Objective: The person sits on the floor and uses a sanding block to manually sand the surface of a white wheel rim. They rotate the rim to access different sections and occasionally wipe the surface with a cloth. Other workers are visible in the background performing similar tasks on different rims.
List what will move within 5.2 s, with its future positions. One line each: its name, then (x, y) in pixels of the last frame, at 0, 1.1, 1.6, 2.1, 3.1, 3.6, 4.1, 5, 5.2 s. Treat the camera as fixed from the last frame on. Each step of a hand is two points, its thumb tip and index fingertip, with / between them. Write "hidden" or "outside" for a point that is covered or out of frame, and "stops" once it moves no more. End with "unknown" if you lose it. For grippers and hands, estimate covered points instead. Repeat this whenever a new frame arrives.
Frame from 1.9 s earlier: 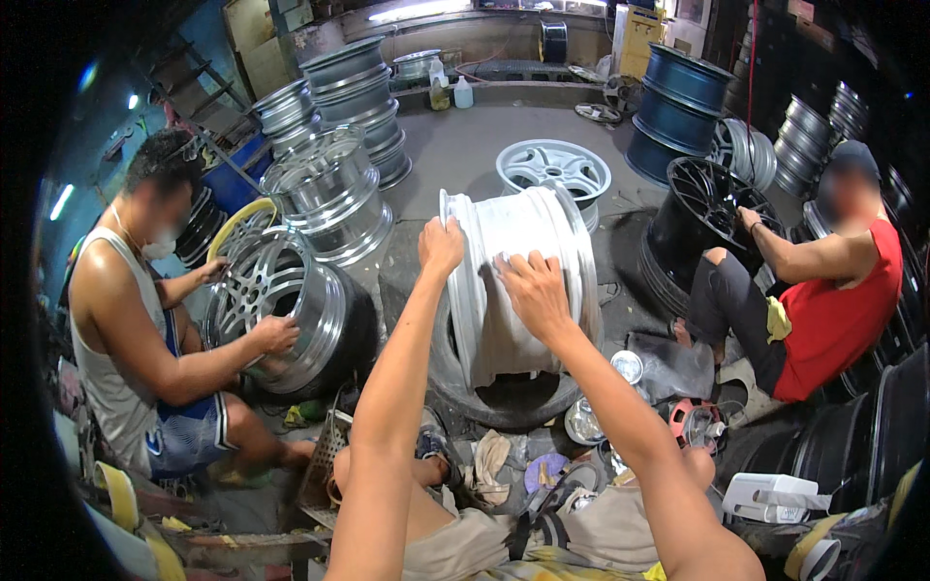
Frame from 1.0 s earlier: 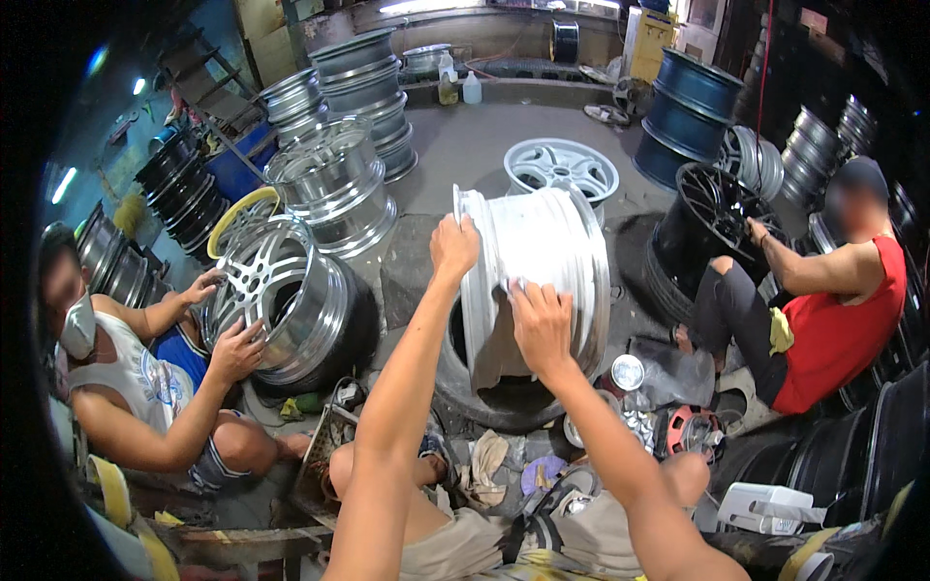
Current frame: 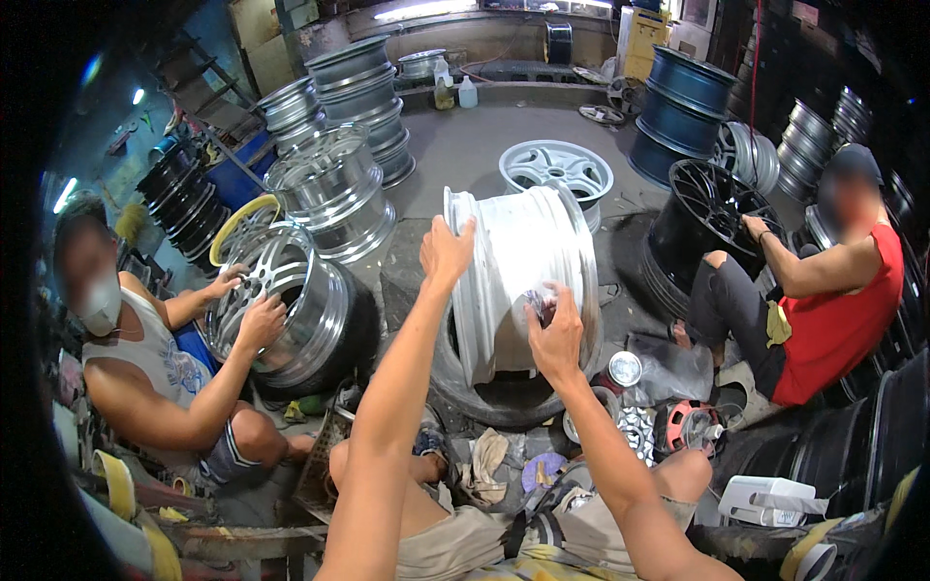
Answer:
purple sandpaper piece: (539, 304) (503, 263) (510, 275) (504, 255) (512, 252) (546, 299) (495, 270) (511, 266) (508, 256)
left hand: (469, 224)/(445, 228) (458, 216)/(458, 235) stops
right hand: (529, 308)/(539, 295) (496, 263)/(508, 268) (498, 271)/(511, 274) (498, 264)/(511, 268) (500, 261)/(516, 264) (525, 295)/(542, 295) (504, 307)/(508, 288) (498, 266)/(514, 269) (497, 260)/(511, 264)

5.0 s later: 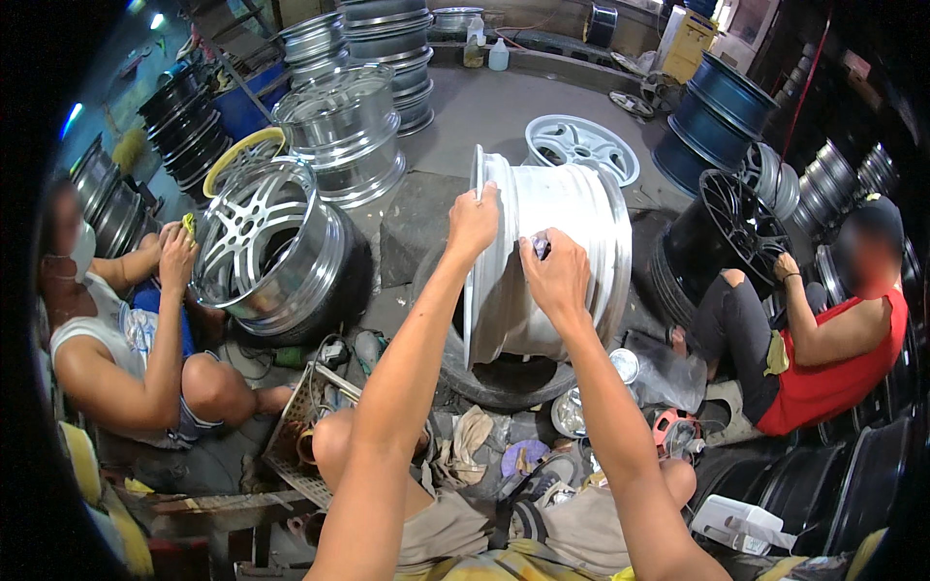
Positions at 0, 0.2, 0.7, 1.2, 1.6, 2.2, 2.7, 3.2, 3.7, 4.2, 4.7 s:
purple sandpaper piece: (539, 244) (537, 232) (537, 236) (537, 242) (534, 231) (534, 223) (536, 246) (534, 255) (554, 325) (525, 436) (524, 432)
left hand: (491, 181)/(487, 204) (494, 181)/(488, 202) (498, 182)/(493, 202) (499, 186)/(496, 204) (497, 184)/(493, 204) (494, 185)/(492, 206) (496, 188)/(492, 205) (495, 188)/(491, 209) (493, 185)/(486, 203) (517, 242)/(506, 209) (516, 279)/(507, 247)
right hand: (526, 242)/(541, 247) (525, 234)/(539, 242) (527, 232)/(542, 239) (527, 237)/(543, 242) (526, 230)/(541, 235) (523, 230)/(536, 233) (525, 238)/(540, 244) (524, 240)/(540, 248) (544, 320)/(560, 325) (518, 443)/(535, 423) (516, 441)/(534, 427)

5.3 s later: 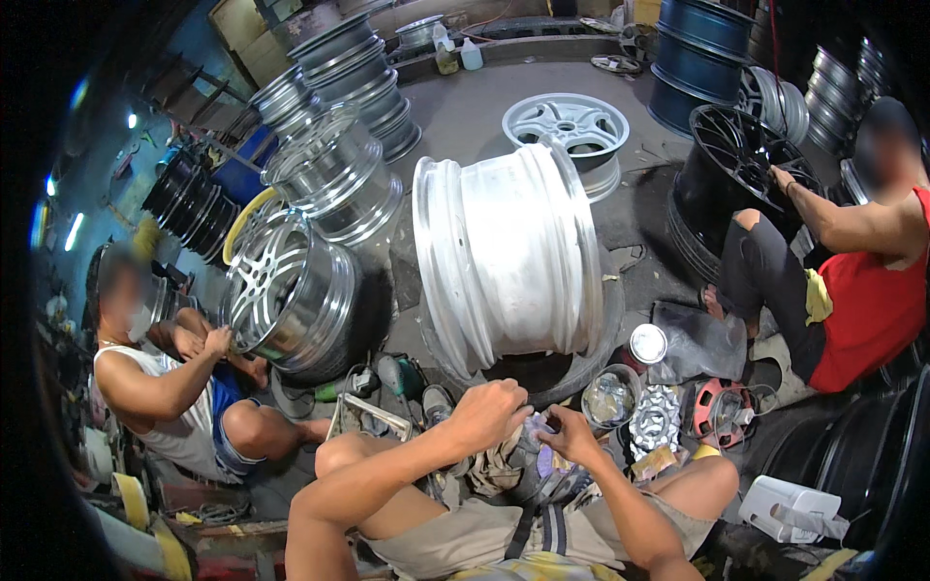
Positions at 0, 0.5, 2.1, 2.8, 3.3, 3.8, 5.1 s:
purple sandpaper piece: (536, 426) (558, 404) (547, 404) (568, 411) (561, 407) (552, 413) (568, 405)
left hand: (527, 412)/(518, 403) (545, 413)/(545, 394) (539, 394)/(537, 392) (554, 408)/(554, 400) (529, 309)/(521, 287) (513, 305)/(494, 262) (528, 286)/(511, 243)
right hand: (537, 435)/(549, 421) (561, 417)/(556, 408) (564, 408)/(567, 394) (567, 414)/(559, 412) (559, 416)/(559, 415) (550, 424)/(555, 418) (558, 410)/(564, 399)

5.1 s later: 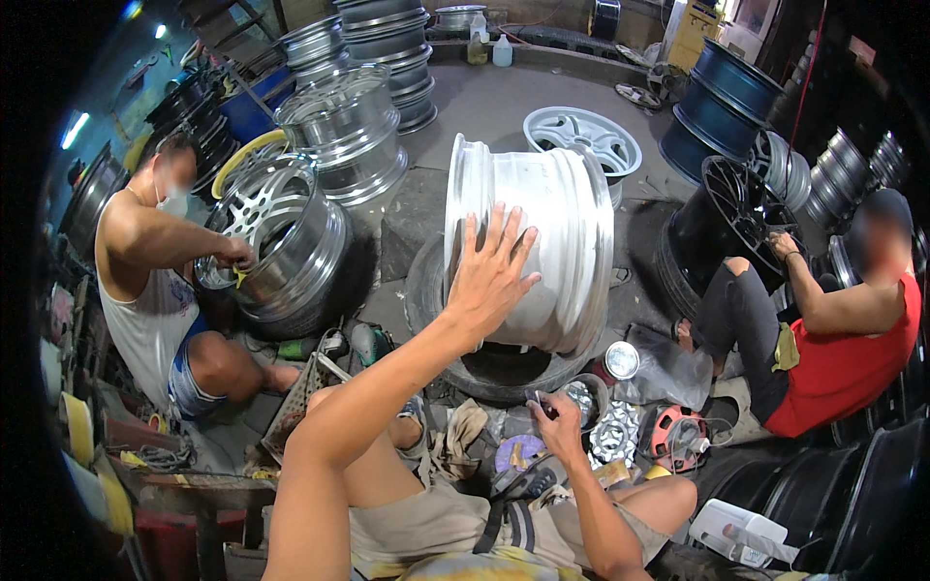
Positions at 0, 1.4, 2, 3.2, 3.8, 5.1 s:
purple sandpaper piece: (542, 402) (529, 283) (522, 269) (518, 271) (521, 266) (515, 249)
left hand: (537, 278)/(530, 234) (497, 216)/(487, 180) (475, 202)/(466, 220) stops
right hand: (532, 406)/(539, 396) (534, 293)/(533, 272) (527, 280)/(523, 258) (523, 279)/(522, 259) (530, 280)/(524, 257) (521, 270)/(521, 252)

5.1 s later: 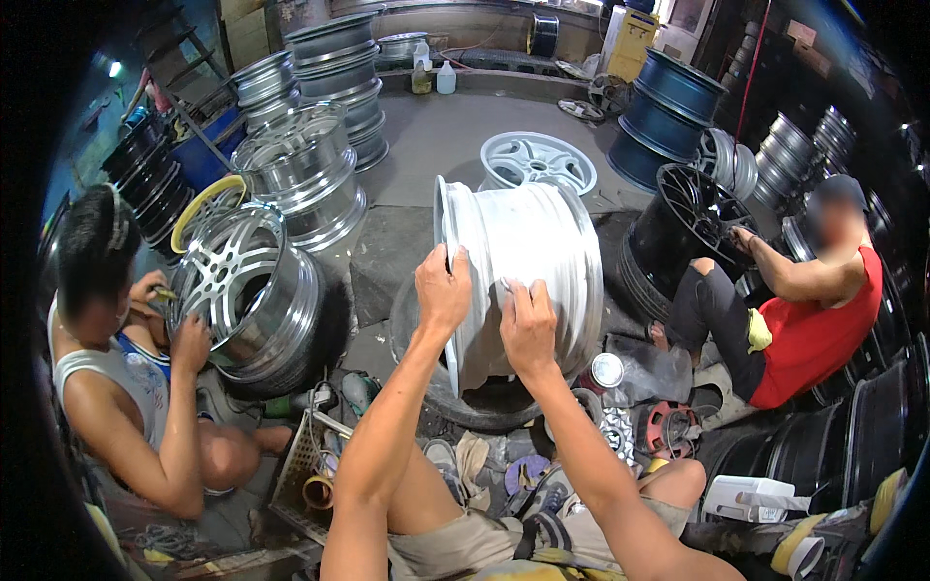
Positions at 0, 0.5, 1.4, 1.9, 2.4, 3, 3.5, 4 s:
purple sandpaper piece: (507, 286) (510, 290) (510, 291) (551, 308) (537, 304) (535, 301) (530, 310) (526, 294)
right hand: (515, 305)/(514, 289) (513, 303)/(512, 288) (513, 299)/(514, 287) (542, 301)/(553, 301) (523, 291)/(536, 300) (520, 286)/(534, 297) (519, 295)/(532, 308) (517, 288)/(532, 300)

